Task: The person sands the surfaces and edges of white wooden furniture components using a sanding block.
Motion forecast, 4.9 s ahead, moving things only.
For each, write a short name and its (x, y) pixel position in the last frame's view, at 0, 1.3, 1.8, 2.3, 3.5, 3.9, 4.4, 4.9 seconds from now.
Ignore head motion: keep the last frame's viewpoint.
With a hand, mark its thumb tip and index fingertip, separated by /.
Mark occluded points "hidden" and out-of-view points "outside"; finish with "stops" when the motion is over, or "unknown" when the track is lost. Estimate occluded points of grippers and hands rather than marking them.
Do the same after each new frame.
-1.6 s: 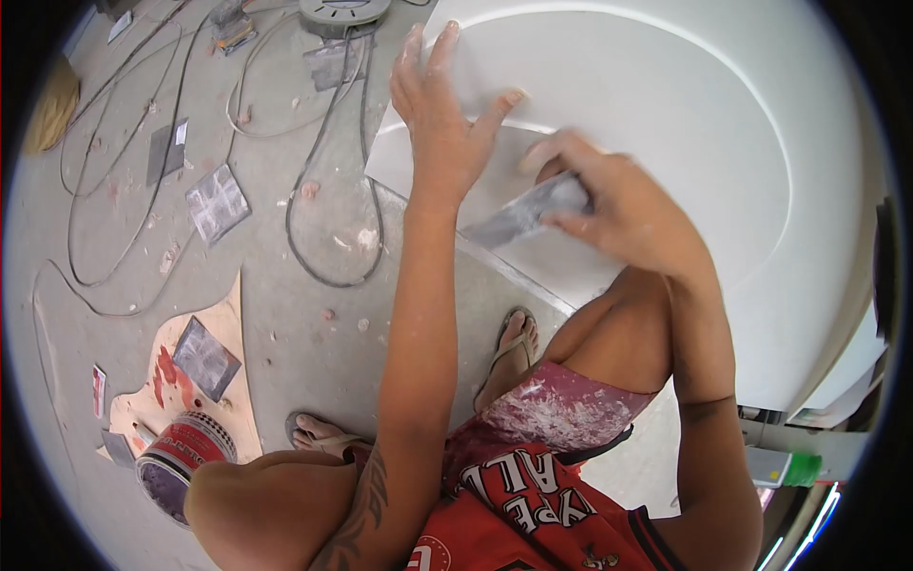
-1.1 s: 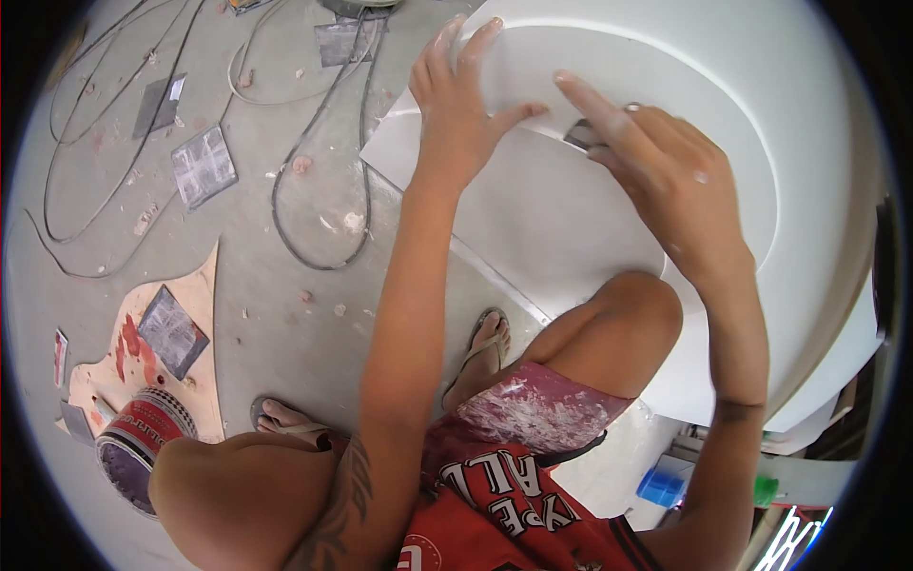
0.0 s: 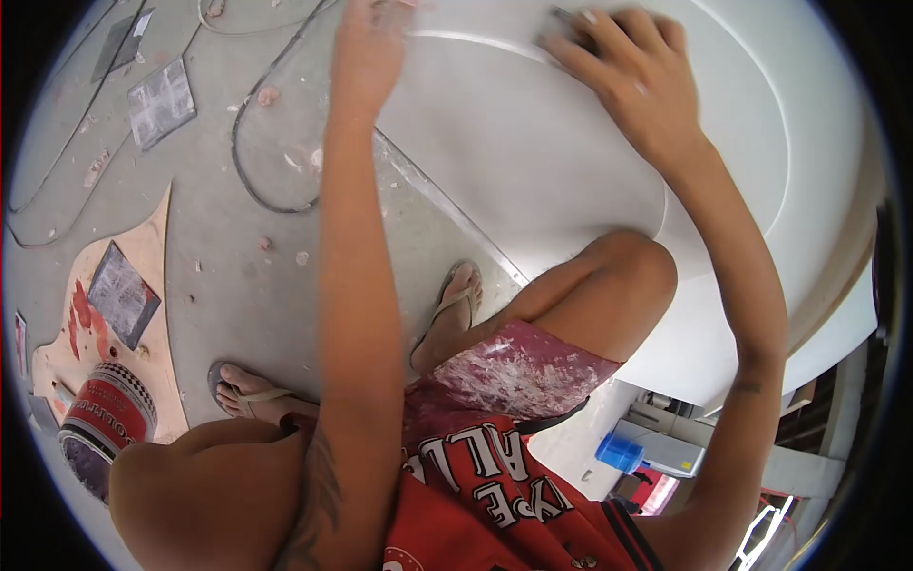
gray sandpaper sanding block: (578, 34) (653, 92) (665, 91) (642, 68) (658, 95) (648, 88) (656, 91) (620, 54)
left hand: outside (370, 43)/(364, 28) (379, 72)/(373, 31) (394, 66)/(375, 28) (383, 65)/(376, 28) (385, 66)/(376, 31) (389, 69)/(372, 33) (415, 65)/(379, 31)
right hand: (595, 68)/(559, 41) (636, 155)/(609, 84) (641, 145)/(625, 81) (616, 132)/(596, 65) (621, 166)/(588, 105) (611, 162)/(577, 101) (628, 153)/(603, 84) (607, 123)/(586, 53)

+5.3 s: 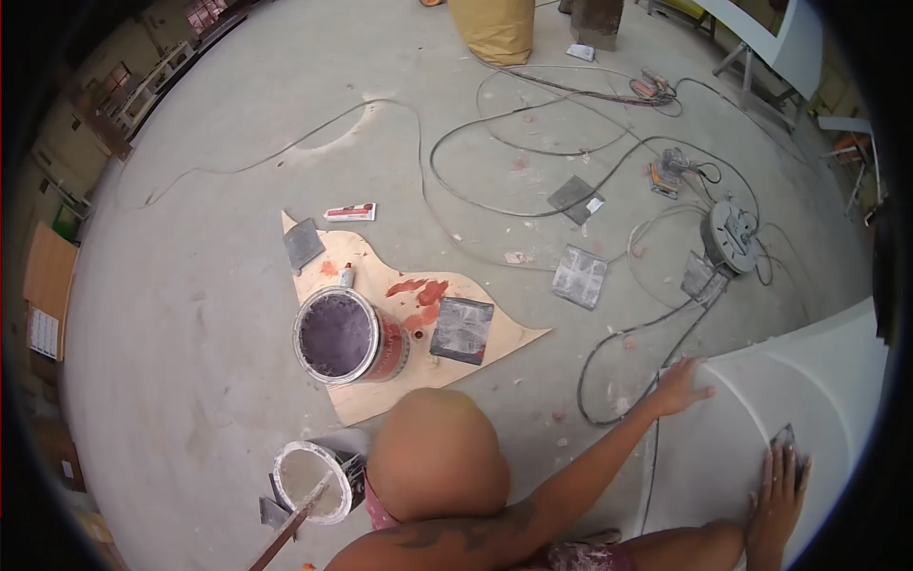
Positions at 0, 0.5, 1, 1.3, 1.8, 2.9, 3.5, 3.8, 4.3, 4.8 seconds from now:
gray sandpaper sanding block: (789, 455) (791, 469) (796, 487) (771, 408) (782, 412) (800, 450) (786, 439) (786, 537) hidden hidden
left hand: (711, 391)/(702, 357) (711, 390)/(702, 359) (713, 393)/(698, 359) (710, 388)/(698, 357) (710, 386)/(699, 358) (740, 377)/(725, 354) (727, 368)/(719, 352) (759, 382)/(755, 348) (739, 371)/(735, 351) (767, 383)/(777, 348)
right hand: (756, 492)/(774, 448) (759, 501)/(779, 460) (755, 523)/(781, 479) (737, 454)/(756, 407) (749, 459)/(766, 412) (759, 490)/(781, 444) (756, 476)/(775, 440) (753, 551)/(780, 520) (787, 521)/(815, 495) unknown

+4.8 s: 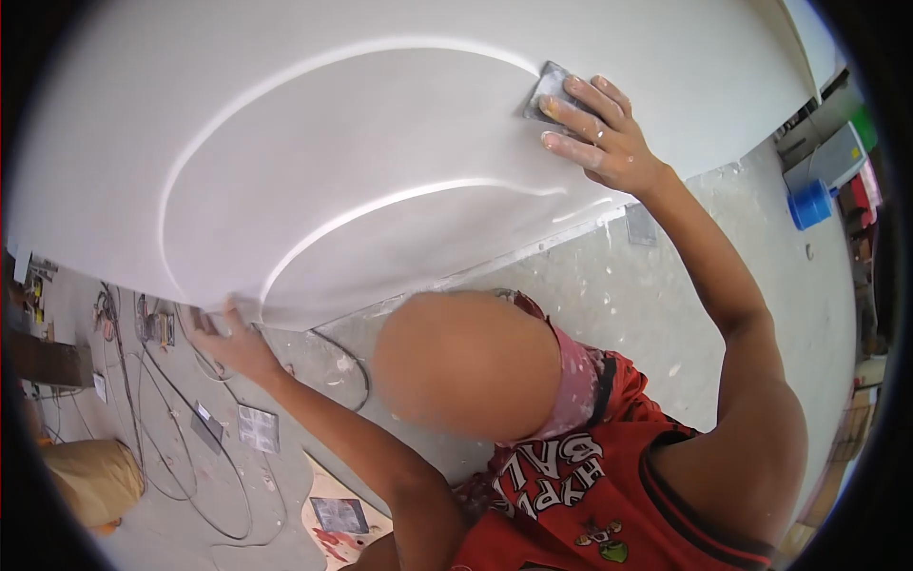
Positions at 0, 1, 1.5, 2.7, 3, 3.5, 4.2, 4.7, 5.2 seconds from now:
gray sandpaper sanding block: (562, 98) (635, 159) (710, 256) (644, 296) (646, 289) (653, 288) (652, 288) (657, 275) (620, 281)
left hand: (225, 301)/(192, 303) (443, 217)/(421, 189) (443, 184)/(383, 184) (566, 244)/(569, 204) (549, 267)/(552, 234) (579, 263)/(573, 239) (542, 251)/(545, 232) (549, 231)/(550, 223) (553, 223)/(565, 210)
right hand: (569, 129)/(537, 137) (691, 183)/(642, 164) (728, 252)/(713, 240) (648, 293)/(639, 292) (650, 285)/(641, 283) (661, 284)/(648, 282) (654, 284)/(643, 281) (664, 273)/(652, 258) (617, 273)/(608, 278)

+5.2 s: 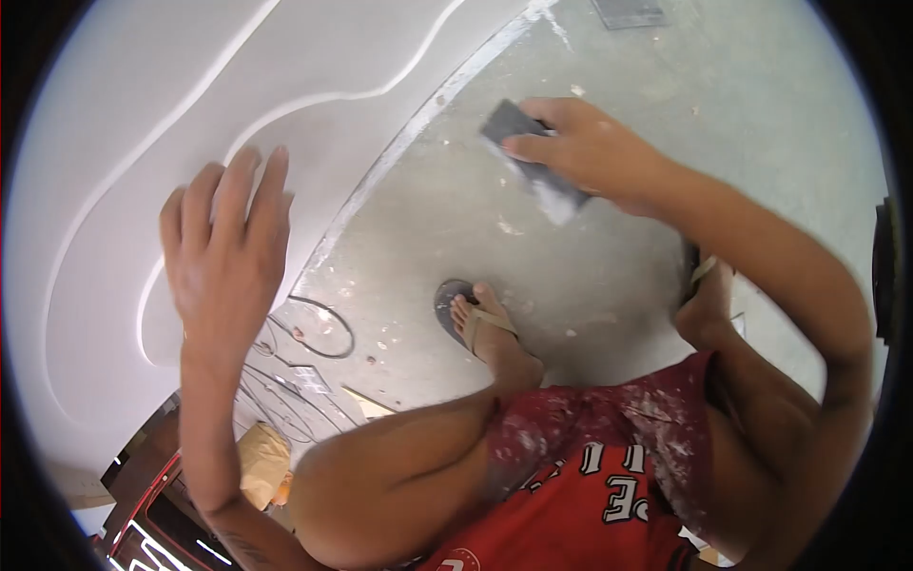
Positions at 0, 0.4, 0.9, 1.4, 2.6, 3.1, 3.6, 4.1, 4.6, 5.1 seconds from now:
gray sandpaper sanding block: (535, 161) (443, 145) (387, 104) (299, 87) (373, 160) (363, 193) (258, 236) (174, 277) (176, 402) (157, 379)
left hand: (264, 203)/(270, 162) (257, 267)/(253, 222) (199, 304)/(181, 285) (211, 298)/(183, 301) (218, 235)/(201, 213) (175, 332)/(140, 335) (177, 351)/(148, 365) (185, 364)/(168, 375) (206, 363)/(188, 373) (231, 376)/(216, 379)
right hand: (510, 154)/(510, 157) (431, 132)/(425, 120) (385, 110)/(384, 78) (288, 102)/(293, 66) (365, 160)/(349, 117) (363, 186)/(345, 161) (287, 250)/(230, 236) (198, 256)/(169, 305) (166, 381)/(172, 402) (158, 369)/(168, 391)

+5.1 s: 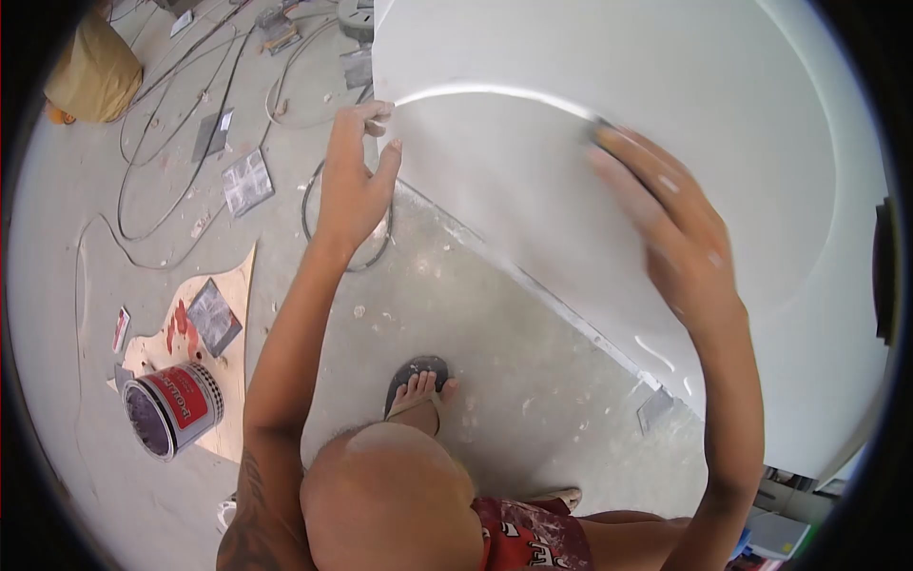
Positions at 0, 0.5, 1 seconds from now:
gray sandpaper sanding block: (616, 147) (668, 217) (688, 285)
left hand: (395, 147)/(390, 110) (426, 154)/(437, 111) (515, 154)/(528, 97)
right hand: (648, 200)/(595, 158) (662, 242)/(635, 199) (667, 301)/(671, 281)

